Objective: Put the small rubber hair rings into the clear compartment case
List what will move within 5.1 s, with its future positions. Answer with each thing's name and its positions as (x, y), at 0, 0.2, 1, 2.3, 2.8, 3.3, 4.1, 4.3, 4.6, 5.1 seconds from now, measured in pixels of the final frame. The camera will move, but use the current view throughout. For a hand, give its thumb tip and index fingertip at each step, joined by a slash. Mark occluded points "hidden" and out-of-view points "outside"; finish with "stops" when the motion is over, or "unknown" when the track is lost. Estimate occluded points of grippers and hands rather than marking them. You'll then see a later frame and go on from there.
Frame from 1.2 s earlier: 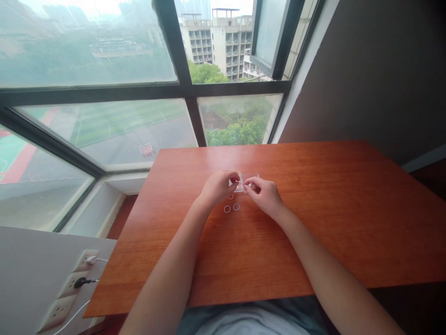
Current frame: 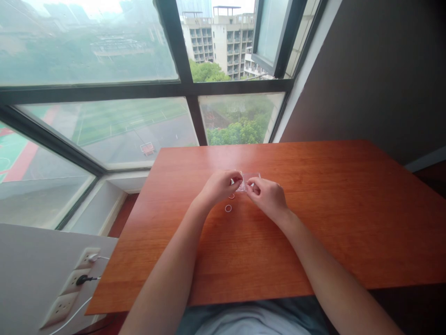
small pale rubber hair ring: (229, 208) (229, 208) (229, 208) (236, 193) (240, 186) (242, 186) hidden hidden hidden hidden
left hand: (240, 183)/(242, 186) (244, 183)/(244, 189) (236, 181)/(238, 181) (229, 176)/(231, 176) (241, 180)/(238, 186) (244, 185)/(242, 189) (235, 178)/(236, 181) stops
right hand: (248, 187)/(248, 187) (248, 186)/(249, 187) (245, 193)/(243, 193) (241, 196)/(239, 198) (244, 192)/(242, 193) (246, 189)/(244, 189) (245, 190)/(243, 190) (241, 195)/(239, 194) (238, 201)/(238, 203) (239, 200)/(240, 202)

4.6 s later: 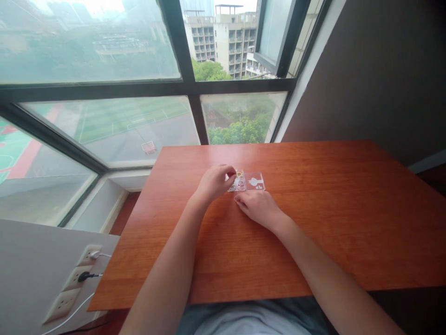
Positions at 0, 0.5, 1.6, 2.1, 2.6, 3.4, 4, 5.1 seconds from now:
small pale rubber hair ring: (236, 196) (236, 198) (245, 183) (246, 183) hidden hidden hidden hidden
left hand: (234, 177)/(235, 179) (234, 177)/(235, 179) (244, 182)/(245, 185) (244, 182)/(245, 185) (233, 172)/(234, 174) (238, 177)/(233, 164) (235, 192)/(232, 172) (247, 192)/(240, 165)
right hand: (240, 200)/(239, 202) (240, 199)/(241, 202) (250, 186)/(250, 191) (251, 186)/(249, 187) (246, 192)/(244, 194) (264, 182)/(266, 185) (263, 184)/(265, 187) (249, 190)/(250, 174)

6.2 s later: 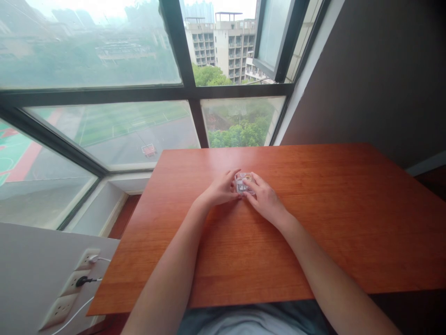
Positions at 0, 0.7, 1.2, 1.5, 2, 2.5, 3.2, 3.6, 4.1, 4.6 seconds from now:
clear plastic compartment case: (244, 183) (243, 184) (244, 183) (245, 184) (265, 177) (287, 175) stops
left hand: (243, 197)/(242, 171) (241, 196)/(244, 174) (244, 195)/(242, 179) (244, 185)/(243, 182) (242, 184)/(241, 180) (240, 185)/(240, 181) (242, 197)/(252, 192) (244, 198)/(259, 191) stops
right hand: (246, 192)/(243, 181) (247, 191)/(239, 187) (247, 192)/(241, 184) (241, 196)/(242, 182) (262, 186)/(270, 184) (280, 181)/(292, 180) (242, 204)/(237, 201) (244, 204)/(241, 201) stops

